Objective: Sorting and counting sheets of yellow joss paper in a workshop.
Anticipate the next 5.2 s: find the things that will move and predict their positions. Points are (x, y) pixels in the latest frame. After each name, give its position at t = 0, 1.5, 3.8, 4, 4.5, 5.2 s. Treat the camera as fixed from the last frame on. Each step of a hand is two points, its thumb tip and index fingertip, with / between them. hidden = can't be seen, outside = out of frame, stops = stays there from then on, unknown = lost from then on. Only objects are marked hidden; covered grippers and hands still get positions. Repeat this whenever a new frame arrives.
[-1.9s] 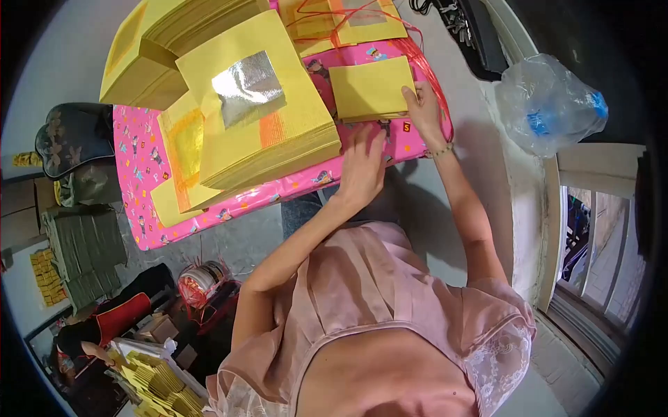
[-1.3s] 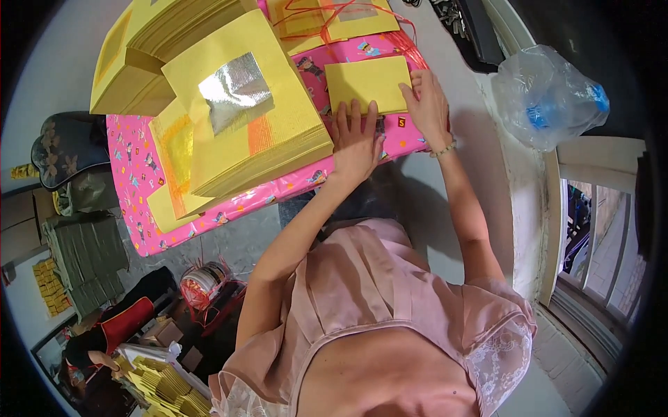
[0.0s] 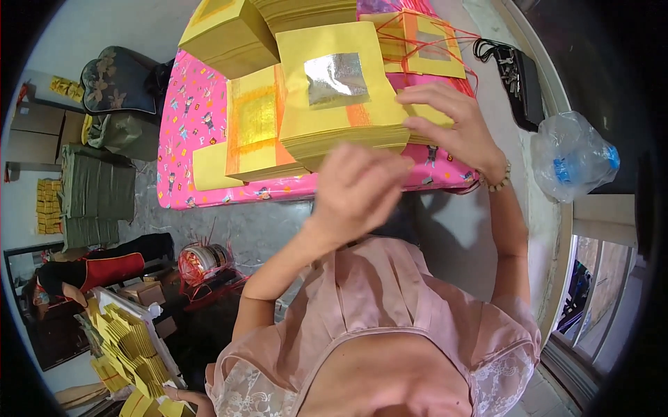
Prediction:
batch of yellow silver-foil joss paper: (336, 81) (332, 74) (358, 54) (381, 60) (394, 88) (412, 91)
left hand: (394, 184)/(405, 164) (339, 123)/(330, 120) (287, 92)/(320, 57) (275, 126)/(315, 79) (353, 97)/(354, 81) (387, 101)/(383, 86)
right hand: (412, 118)/(405, 96) (381, 116)/(386, 116) (451, 72)/(412, 53) (470, 80)/(443, 59) (461, 116)/(437, 101) (478, 119)/(458, 102)

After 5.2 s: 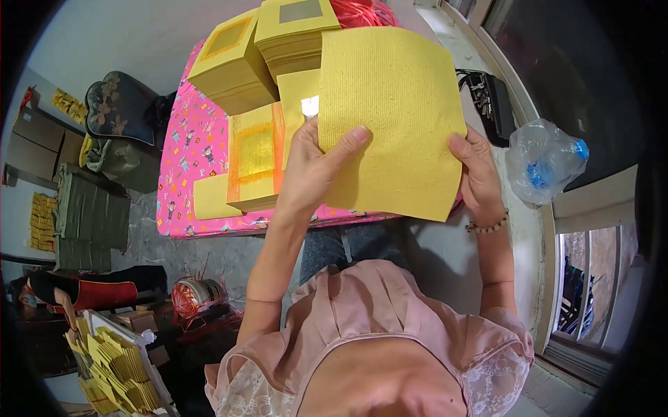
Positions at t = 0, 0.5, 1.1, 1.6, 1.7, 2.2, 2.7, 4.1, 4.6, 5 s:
batch of yellow silver-foil joss paper: (390, 123) (408, 127) (410, 170) (442, 141) (457, 142) (445, 160) (443, 167) (437, 200) (435, 201) (434, 195)
left hand: (367, 130)/(365, 119) (404, 145)/(398, 124) (409, 172)/(415, 154) (417, 138)/(411, 113) (407, 128)/(394, 98) (409, 140)/(424, 124) (405, 150)/(423, 143) (424, 198)/(420, 176) (419, 197)/(419, 184) (421, 178)/(423, 165)
right hand: (446, 139)/(429, 127) (413, 173)/(438, 97) (416, 202)/(408, 128) (449, 162)/(448, 136) (480, 142)/(469, 126) (471, 149)/(452, 136) (468, 161)/(456, 143) (454, 176)/(459, 172) (448, 176)/(455, 169) (457, 157)/(460, 140)

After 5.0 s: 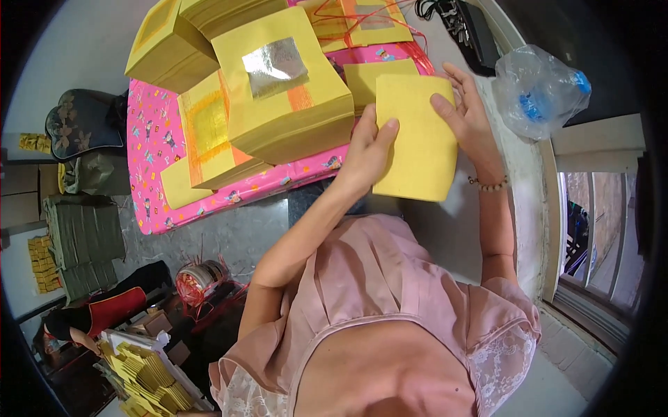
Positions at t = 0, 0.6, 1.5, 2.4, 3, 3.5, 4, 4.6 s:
batch of yellow silver-foil joss paper: (414, 136) (413, 131) (416, 139) (400, 131) (401, 125) (410, 121) (402, 128) (424, 134)
left hand: (396, 118)/(397, 103) (395, 112)/(399, 103) (391, 137)/(390, 125) (381, 119)/(377, 105) (381, 116)/(376, 103) (393, 127)/(388, 110) (383, 136)/(384, 126) (405, 143)/(409, 129)
right hand: (436, 90)/(436, 71) (423, 121)/(422, 104) (445, 113)/(435, 102) (418, 137)/(410, 143) (419, 160)/(411, 164) (437, 149)/(435, 138) (421, 131)/(434, 95) (441, 141)/(442, 114)

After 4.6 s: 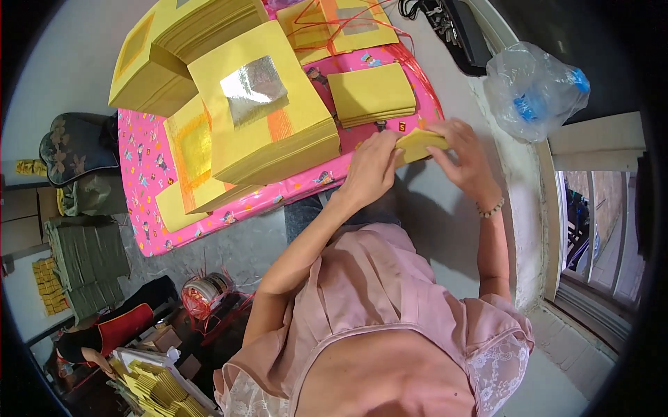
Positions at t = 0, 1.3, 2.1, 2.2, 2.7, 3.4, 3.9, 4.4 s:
batch of yellow silver-foil joss paper: (413, 146) (367, 87) (353, 90) stops
left hand: (396, 153)/(399, 139) (385, 140)/(372, 105) unknown
right hand: (432, 149)/(432, 121) (390, 86)/(398, 84) (399, 85)/(409, 67) (389, 97)/(392, 72) (389, 105)/(384, 81) (329, 111)/(322, 92) (309, 130)/(306, 116) (309, 122)/(310, 116)

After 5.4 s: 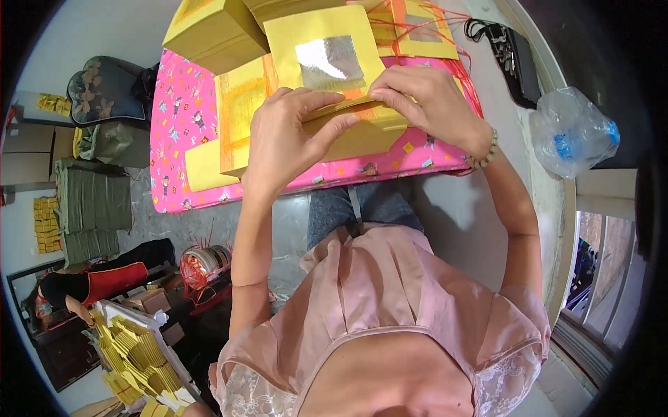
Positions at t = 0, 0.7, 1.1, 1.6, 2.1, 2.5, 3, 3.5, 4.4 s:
batch of yellow silver-foil joss paper: (328, 63) (352, 84) (349, 69) (346, 67) (311, 14) (415, 66) (436, 113) (450, 126) (452, 132)
left hand: (342, 118)/(332, 101) (327, 105)/(326, 90) (327, 92)/(323, 88) (323, 100)/(317, 89) (310, 59)/(304, 54) (416, 129)/(411, 120) (384, 100)/(362, 61) (437, 133)/(424, 86) (438, 126)/(429, 99)
right hand: (379, 97)/(383, 90) (399, 107)/(377, 61) (380, 90)/(371, 69) (378, 83)/(371, 73) (423, 62)/(439, 48) (448, 79)/(414, 56) (443, 133)/(434, 89) (459, 135)/(455, 101) (478, 125)/(471, 102)

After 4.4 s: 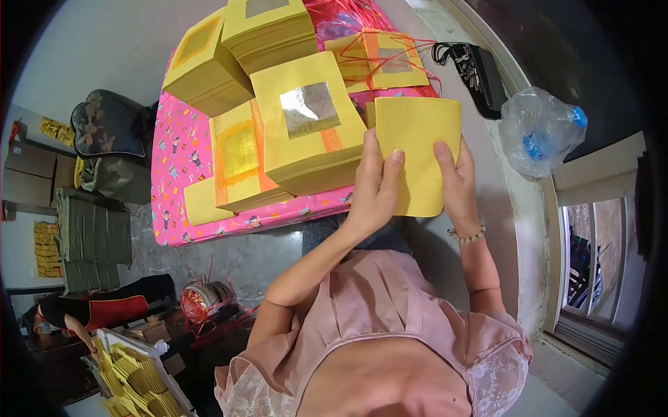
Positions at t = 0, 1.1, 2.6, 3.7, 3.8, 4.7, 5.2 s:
batch of yellow silver-foil joss paper: (417, 153) (423, 154) (419, 171) (434, 137) (420, 126) (399, 122) (398, 125)
left hand: (399, 150)/(391, 127) (415, 149)/(406, 124) (406, 160)/(409, 146) (430, 165)/(445, 137) (435, 177)/(451, 153) (393, 173)/(397, 138) (395, 169)/(400, 140)
right hand: (438, 143)/(432, 123) (449, 133)/(439, 122) (434, 177)/(428, 185) (458, 140)/(455, 136) (453, 124)/(449, 125) (423, 122)/(428, 126) (428, 124)/(441, 127)

